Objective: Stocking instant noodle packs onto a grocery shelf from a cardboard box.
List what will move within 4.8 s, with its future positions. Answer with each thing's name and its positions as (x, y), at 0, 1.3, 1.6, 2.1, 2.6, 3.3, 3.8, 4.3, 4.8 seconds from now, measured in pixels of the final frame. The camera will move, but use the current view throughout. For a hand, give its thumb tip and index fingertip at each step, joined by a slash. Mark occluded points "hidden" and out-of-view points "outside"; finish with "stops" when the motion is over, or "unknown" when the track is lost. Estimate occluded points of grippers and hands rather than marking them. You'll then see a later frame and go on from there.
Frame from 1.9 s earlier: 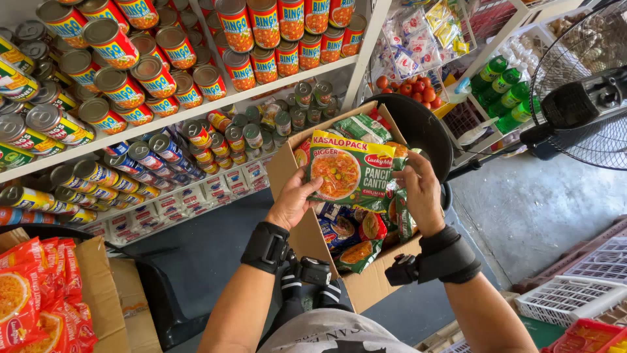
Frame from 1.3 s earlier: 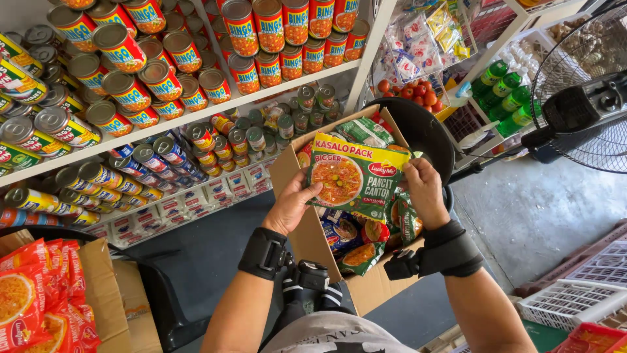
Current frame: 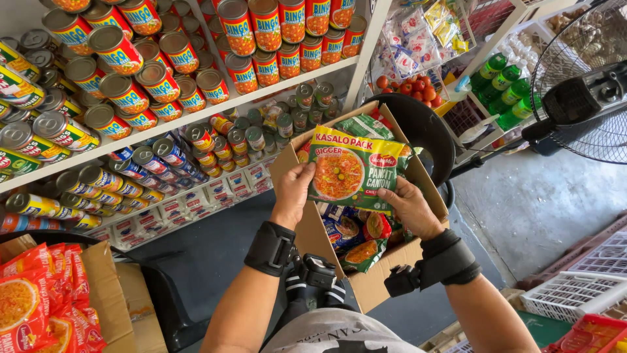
green and yellow Kasalo pancit canton pack: (356, 172) (358, 190) (367, 181) (370, 174) (378, 171) (369, 193) (371, 195) (375, 214) (376, 204)
left hand: (311, 165)/(320, 167) (311, 154)/(316, 154) (321, 163)/(329, 165) (327, 173)/(323, 173) (334, 193)/(333, 180) (345, 195)/(347, 175) (350, 195)/(351, 181) (365, 213)/(359, 185) (341, 171)/(337, 171)
right hand: (381, 190)/(375, 188) (384, 196)/(375, 188) (395, 188)/(382, 182) (398, 185)/(387, 176) (406, 181)/(396, 174) (424, 167)/(405, 164) (418, 164)/(409, 162) (383, 209)/(378, 196) (392, 195)/(386, 185)

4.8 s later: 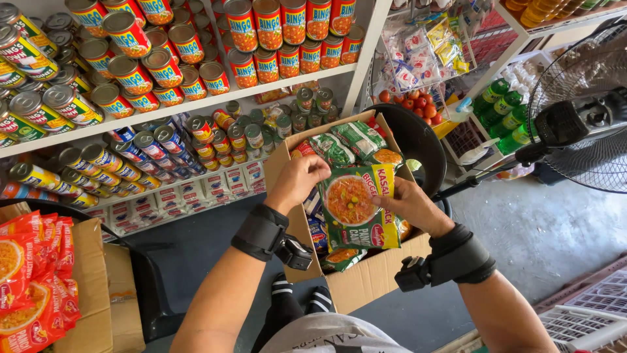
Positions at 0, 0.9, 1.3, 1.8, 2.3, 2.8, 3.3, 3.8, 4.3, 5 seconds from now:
green and yellow Kasalo pancit canton pack: (360, 207) (351, 163) (354, 181) (336, 173) (299, 164) (192, 131) outside outside outside outside
left hand: (329, 172)/(326, 172) (328, 171)/(328, 156) (332, 181)/(333, 163) (309, 173)/(316, 169) (267, 171)/(242, 144) (138, 150)/(150, 132) outside outside unknown
right hand: (375, 198)/(372, 190) (407, 167)/(386, 163) (399, 155)/(397, 158) (370, 179)/(380, 144) (336, 167)/(334, 151) (251, 129)/(245, 118) outside outside outside outside

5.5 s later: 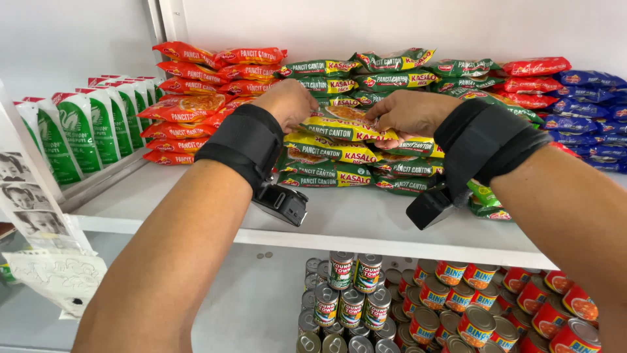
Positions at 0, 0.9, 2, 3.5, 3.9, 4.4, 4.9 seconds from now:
left hand: (299, 117)/(317, 113) (295, 138)/(310, 135) (291, 121)/(311, 114) outside outside outside outside
right hand: (375, 130)/(364, 123) (347, 153)/(340, 123) (366, 132)/(343, 120) outside outside outside outside

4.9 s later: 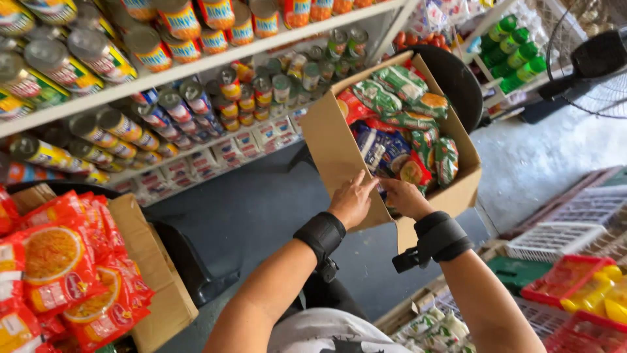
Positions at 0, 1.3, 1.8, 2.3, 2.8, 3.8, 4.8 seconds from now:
red chicken instant noodle pack: (414, 172) (429, 154) (436, 164) (435, 165) (442, 169) (438, 167) (434, 178)
left hand: (367, 200)/(375, 179) (388, 162)/(372, 148) (393, 147)/(389, 145) (383, 141)/(382, 145) (394, 139)/(396, 142) (390, 147)/(389, 152) (396, 141)/(392, 138)
right hand: (388, 195)/(379, 180) (451, 148)/(446, 148) (454, 147)/(441, 148) (458, 149)/(442, 151) (463, 148)/(446, 152) (453, 164)/(439, 158) (444, 176)/(432, 168)

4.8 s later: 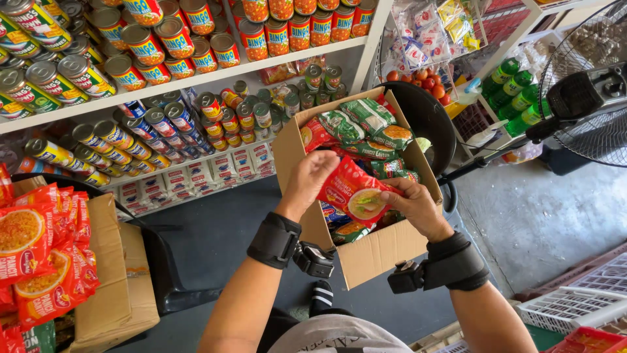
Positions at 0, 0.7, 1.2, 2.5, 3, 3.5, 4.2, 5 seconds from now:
red chicken instant noodle pack: (355, 192) (360, 194) (359, 181) (347, 171) (324, 159) (298, 113) outside outside
left hand: (333, 158)/(334, 156) (339, 160)/(340, 164) (343, 173)/(347, 169) (324, 146)/(315, 132) (309, 150)/(316, 144) (274, 127)/(255, 99) outside outside
right hand: (384, 194)/(377, 187) (397, 174)/(393, 185) (396, 168)/(384, 168) (364, 166)/(369, 138) (356, 146)/(355, 122) (336, 107)/(329, 98) outside outside

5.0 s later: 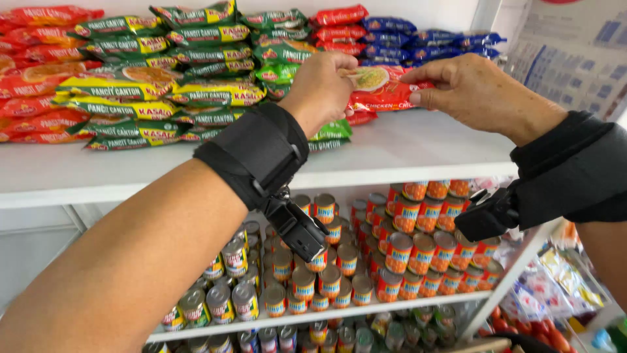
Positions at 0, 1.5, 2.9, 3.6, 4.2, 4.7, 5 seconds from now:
red chicken instant noodle pack: (382, 89) (359, 79) (352, 85) (349, 89) (356, 92) (358, 74) (358, 74)
left hand: (356, 78)/(359, 71) (371, 57)/(352, 62) (366, 67)/(345, 74) (366, 66)/(344, 76) (371, 72)/(352, 79) (366, 111)/(368, 108) (384, 170)/(391, 156)
right hand: (412, 101)/(407, 81) (375, 86)/(375, 88) (357, 102)/(357, 90) (358, 103)/(359, 93) (364, 97)/(356, 77) (390, 115)/(377, 101) (405, 168)/(392, 154)

